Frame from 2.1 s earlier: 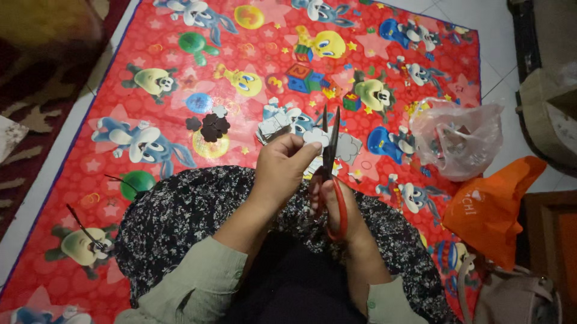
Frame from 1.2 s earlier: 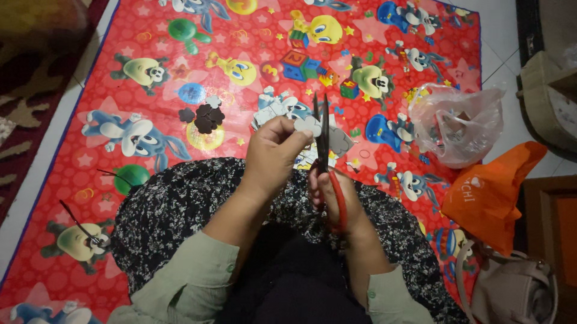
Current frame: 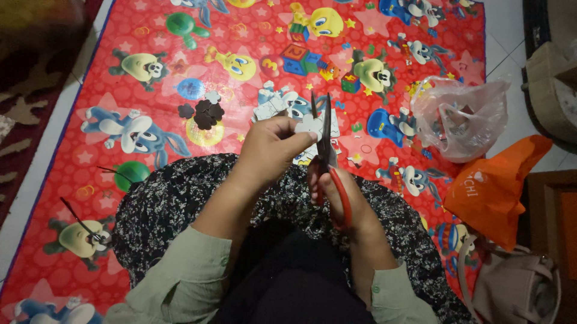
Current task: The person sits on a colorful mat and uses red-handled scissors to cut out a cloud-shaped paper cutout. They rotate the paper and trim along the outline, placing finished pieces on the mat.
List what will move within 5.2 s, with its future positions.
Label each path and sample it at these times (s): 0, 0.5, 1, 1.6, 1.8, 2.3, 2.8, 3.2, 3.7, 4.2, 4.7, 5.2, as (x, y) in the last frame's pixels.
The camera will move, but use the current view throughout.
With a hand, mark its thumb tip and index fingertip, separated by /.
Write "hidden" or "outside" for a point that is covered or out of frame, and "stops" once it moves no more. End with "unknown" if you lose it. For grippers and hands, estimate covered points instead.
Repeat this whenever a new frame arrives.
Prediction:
red-handled scissors: (326, 162) (315, 182) (324, 190) (331, 126) (334, 121) (330, 122) (324, 124) (324, 125) (323, 129) (321, 132) (314, 132) (305, 134)
cloud-shaped paper cutout: (309, 127) (298, 144) (304, 155) (309, 107) (311, 105) (310, 105) (311, 110) (316, 118) (317, 121) (318, 124) (306, 123) (290, 120)
left hand: (312, 134)/(312, 139) (295, 162)/(296, 162) (307, 173)/(306, 173) (313, 107)/(311, 114) (317, 101)/(310, 111) (315, 98)/(314, 102) (313, 105)/(311, 100) (316, 112)/(315, 112) (316, 114)/(315, 117) (315, 120)/(314, 121) (303, 120)/(302, 119) (294, 117)/(296, 112)
right hand: (327, 177)/(313, 185) (312, 202)/(307, 206) (321, 208)/(316, 211) (335, 143)/(318, 154) (337, 132)/(323, 147) (330, 134)/(324, 147) (327, 134)/(312, 143) (328, 136)/(313, 144) (324, 137)/(312, 145) (320, 139)/(313, 148) (314, 141)/(312, 152) (306, 135)/(301, 144)

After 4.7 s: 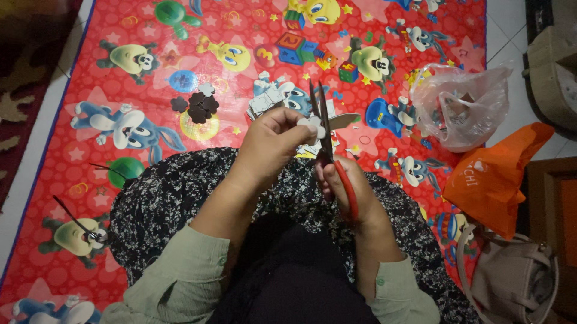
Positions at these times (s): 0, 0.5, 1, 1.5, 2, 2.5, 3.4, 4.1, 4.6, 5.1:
red-handled scissors: (327, 151) (310, 147) (309, 152) (305, 156) (336, 164) (326, 157) (325, 160) (368, 153) (402, 136) (400, 125)
cloud-shaped paper cutout: (311, 129) (275, 128) (224, 126) (228, 82) stops
small dark paper square: hidden hidden hidden hidden hidden hidden (297, 124) (342, 147) (375, 132) (373, 130)
thin-framed eyeglasses: (93, 210) (93, 210) (93, 210) (93, 210) (93, 210) (93, 210) (93, 210) (93, 210) (93, 210) (124, 206)
left hand: (310, 130)/(307, 128) (293, 122)/(296, 113) (217, 112)/(219, 107) (225, 131)/(205, 111) (272, 136)/(273, 131) (295, 148)/(288, 136) (299, 121)/(303, 115) (288, 152)/(287, 137) (172, 233)/(162, 224) (137, 190)/(90, 173)
right hand: (329, 169)/(324, 181) (312, 149)/(305, 160) (300, 150)/(300, 161) (296, 155)/(296, 167) (329, 166)/(326, 172) (316, 156)/(316, 162) (310, 160)/(315, 168) (343, 157)/(353, 163) (375, 141)/(385, 146) (373, 133)/(381, 137)

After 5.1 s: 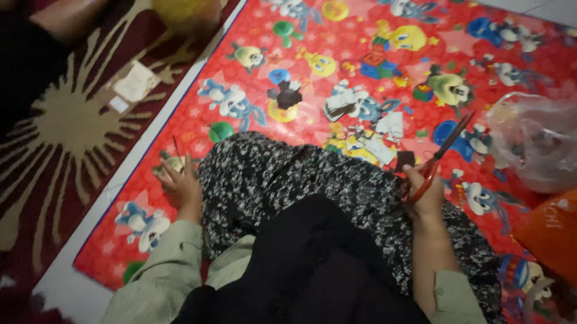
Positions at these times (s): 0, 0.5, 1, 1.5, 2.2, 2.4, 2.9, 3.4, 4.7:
red-handled scissors: (434, 160) (446, 153) (419, 142) (437, 154) (438, 154) (449, 151) (436, 141) (465, 141) (394, 150)
small dark paper square: (406, 160) (414, 154) (394, 148) (414, 160) (413, 158) (421, 149) (405, 146) (420, 143) hidden
thin-framed eyeglasses: (183, 162) (166, 198) (169, 212) (168, 212) (135, 192) (124, 185) (90, 165) (381, 123) (358, 156)
left hand: (196, 160)/(171, 138) (193, 179)/(184, 190) (190, 207)/(178, 206) (184, 209)/(175, 205) (150, 209)/(145, 188) (134, 215)/(143, 189) (94, 154)/(81, 140) (379, 126)/(377, 119) (349, 152)/(352, 143)
right hand: (405, 163)/(413, 168) (412, 156)/(421, 163) (391, 145)/(400, 149) (408, 157)/(418, 159) (407, 155)/(419, 154) (417, 149)/(430, 147) (403, 145)/(416, 141) (427, 139)/(436, 134) (394, 142)/(394, 148)

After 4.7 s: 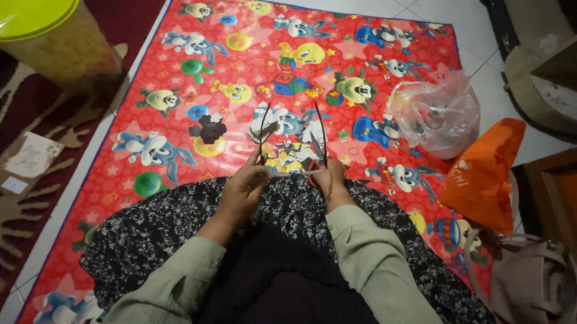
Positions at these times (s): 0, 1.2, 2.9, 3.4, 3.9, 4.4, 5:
red-handled scissors: (314, 160) (306, 152) (306, 152) (306, 152) (306, 152) (321, 164) (336, 164)
thin-framed eyeglasses: (290, 171) (293, 200) hidden hidden hidden hidden hidden
left hand: (270, 177)/(271, 168) (157, 200)/(180, 201) (179, 258)/(188, 269) (177, 251)/(185, 256) (190, 222)/(194, 222) (268, 162)/(268, 155) (263, 177)/(250, 168)
right hand: (311, 153)/(315, 158) (411, 230)/(395, 204) unknown

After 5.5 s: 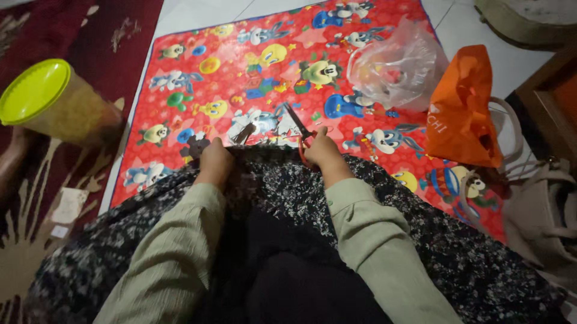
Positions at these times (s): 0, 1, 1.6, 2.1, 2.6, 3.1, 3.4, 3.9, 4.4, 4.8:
red-handled scissors: (306, 135) (290, 126) (281, 111) (305, 111) (275, 114) (274, 113) (292, 107) (292, 112) (295, 119) (292, 121)
left hand: (229, 142)/(223, 138) (227, 133)/(221, 127) (182, 172)/(179, 172) (150, 100)/(149, 104) (119, 121)/(119, 118) (116, 110)/(116, 113) (144, 105)/(140, 105) (172, 125)/(168, 127) (205, 159)/(203, 162) (207, 162)/(207, 164)
right hand: (296, 142)/(320, 120) (281, 124)/(305, 109) (274, 111)/(295, 96) (292, 104)/(317, 91) (264, 113)/(288, 97) (266, 114)/(285, 98) (284, 109)/(303, 93) (285, 117)/(303, 101) (294, 128)/(312, 112) (289, 129)/(305, 112)

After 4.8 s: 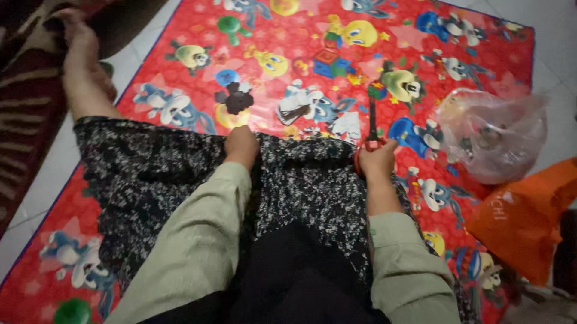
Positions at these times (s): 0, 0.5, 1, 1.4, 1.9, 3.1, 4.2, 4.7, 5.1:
red-handled scissors: (372, 135) (382, 139) (384, 138) (383, 143) (399, 121) (376, 138) (375, 130) (378, 134) (385, 133)
bunch of white paper scraps: hidden hidden hidden hidden (316, 159) (335, 159) (353, 122) (347, 124) (344, 126)
left hand: (253, 131)/(250, 132) (252, 99)/(255, 89) (295, 138)/(272, 113) (283, 166)/(288, 157) (292, 247)/(296, 240) (340, 169)/(332, 157) (347, 113)/(344, 106) (336, 109)/(338, 97) (334, 110)/(330, 94)
right hand: (361, 139)/(388, 130) (370, 141)/(401, 134) (373, 131)/(399, 128) (372, 136)/(395, 134) (371, 119)/(399, 113) (361, 133)/(377, 130) (355, 121)/(381, 116) (362, 121)/(387, 113) (368, 121)/(393, 115)

